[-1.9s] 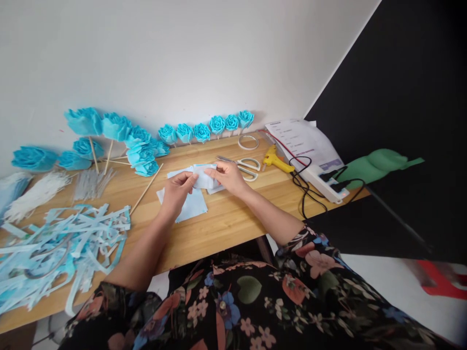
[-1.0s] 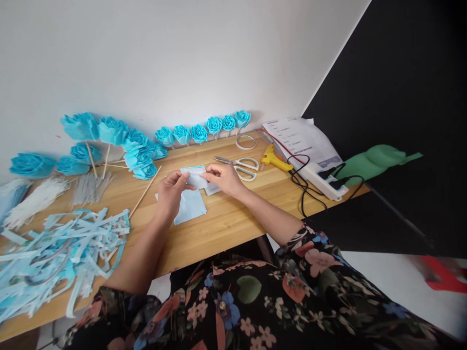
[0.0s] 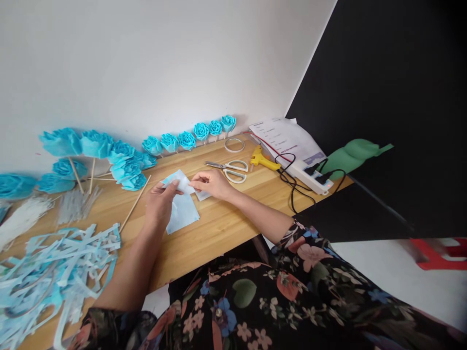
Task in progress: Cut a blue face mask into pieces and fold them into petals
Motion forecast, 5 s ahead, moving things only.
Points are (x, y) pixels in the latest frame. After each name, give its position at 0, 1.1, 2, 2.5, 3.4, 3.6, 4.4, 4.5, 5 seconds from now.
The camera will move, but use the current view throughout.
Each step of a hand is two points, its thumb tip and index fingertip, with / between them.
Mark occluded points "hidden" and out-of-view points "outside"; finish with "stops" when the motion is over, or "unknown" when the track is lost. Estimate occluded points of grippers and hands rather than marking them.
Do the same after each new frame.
light blue mask piece: (182, 183) (187, 185) (177, 182) (176, 184) (182, 182) (183, 183) (178, 191) stops
left hand: (180, 181)/(179, 185) (186, 183)/(186, 189) (175, 179)/(179, 181) (173, 180)/(175, 185) (182, 181)/(186, 182) (181, 180)/(186, 182) (102, 160)/(110, 158) (51, 159)/(61, 156) (67, 188)/(59, 189)
right hand: (188, 184)/(192, 187) (190, 184)/(201, 187) (194, 168)/(194, 174) unknown

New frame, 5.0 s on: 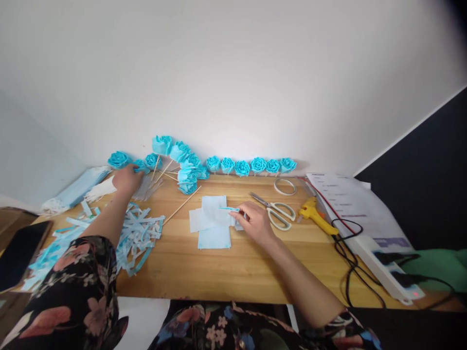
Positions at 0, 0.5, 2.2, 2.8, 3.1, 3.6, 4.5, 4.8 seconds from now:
light blue mask piece: (220, 215) (218, 214) (219, 218) (229, 209) (231, 209) (225, 205) (227, 209) (229, 210)
blue handmade rose: (140, 166) (136, 157) hidden (136, 161) stops
left hand: (144, 172)/(140, 172) (139, 162)/(136, 159) (148, 159)/(149, 158) (227, 212)/(218, 218) (231, 211)/(229, 208) (228, 201)/(225, 204) (230, 206)/(226, 209) (230, 206)/(228, 207)

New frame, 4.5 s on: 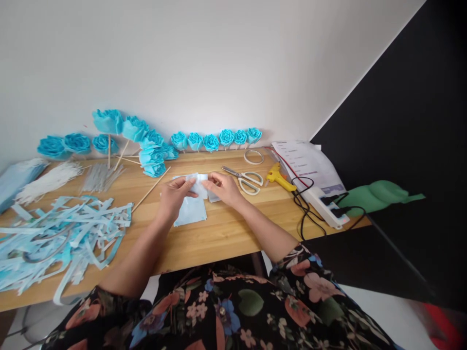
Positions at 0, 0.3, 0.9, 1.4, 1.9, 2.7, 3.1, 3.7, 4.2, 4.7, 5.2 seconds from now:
right hand: (201, 184)/(209, 188) (204, 179)/(215, 187) (204, 178)/(215, 186) (206, 179)/(216, 188) (204, 182)/(208, 189) (211, 173)/(221, 183) (212, 174)/(219, 184) (202, 182)/(206, 186) (203, 182)/(207, 187) (204, 181)/(208, 186) (211, 172)/(212, 177)

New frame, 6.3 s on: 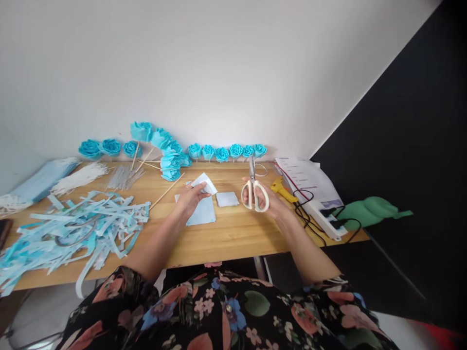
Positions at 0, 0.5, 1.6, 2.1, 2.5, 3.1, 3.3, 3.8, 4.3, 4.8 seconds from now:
white-handled scissors: (254, 189) (236, 186) (233, 198) stops
left hand: (208, 182)/(206, 183) (200, 177)/(198, 177) (203, 179)/(201, 181) (208, 182)/(205, 184) (208, 182)/(205, 182) (208, 180)/(206, 182) (207, 180)/(205, 181) (206, 180)/(204, 181) (203, 178)/(200, 180) (212, 184)/(209, 184)
right hand: (254, 186)/(243, 180) (241, 182)/(221, 187) (232, 195)/(214, 200) (233, 193)/(214, 198) (233, 191)/(213, 198) (231, 192)/(213, 198) (230, 193)/(212, 199) (232, 192)/(214, 200) (232, 194)/(213, 193) (232, 194)/(213, 188)

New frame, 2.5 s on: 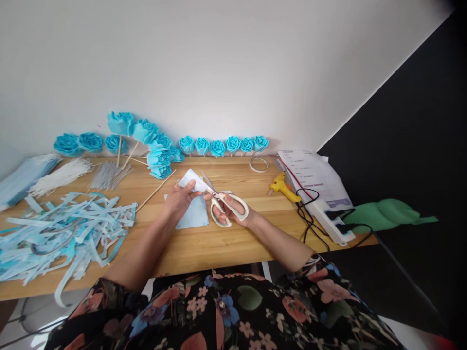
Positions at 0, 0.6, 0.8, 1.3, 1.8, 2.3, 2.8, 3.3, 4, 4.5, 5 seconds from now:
right hand: (226, 194)/(205, 199) (224, 195)/(205, 200) (223, 196)/(204, 200) (224, 195)/(206, 201) (224, 198)/(204, 194) (224, 198)/(205, 188) (224, 196)/(206, 184) (223, 198)/(208, 180) (222, 198)/(207, 184) (223, 199)/(205, 188) (224, 198)/(206, 185)

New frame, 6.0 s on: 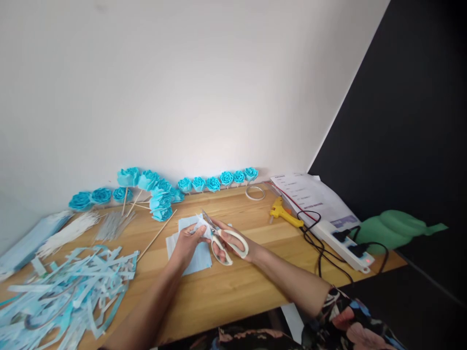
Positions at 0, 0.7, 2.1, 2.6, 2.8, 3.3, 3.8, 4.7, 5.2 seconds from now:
light blue mask piece: (202, 226) (200, 226) (193, 222) (197, 224) (198, 222) (202, 227) (203, 228) (200, 221) (201, 218)
white square mask piece: hidden hidden hidden hidden hidden (206, 216) (221, 201) (221, 203) (212, 212)
white-handled scissors: (223, 238) (218, 241) (238, 219) (245, 221) stops
left hand: (208, 226)/(210, 232) (206, 227)/(207, 231) (193, 217)/(193, 217) (199, 222)/(198, 220) (201, 224)/(202, 220) (199, 222)/(198, 228) (202, 224)/(201, 230) (198, 225)/(198, 225) (199, 228)/(205, 224)
right hand: (222, 232)/(207, 218) (222, 230)/(207, 218) (241, 221)/(236, 212) (204, 235)/(208, 227) (205, 226)/(216, 229) (213, 219)/(216, 229) (222, 210)/(221, 213) (220, 214)/(218, 214) (214, 220)/(213, 222)

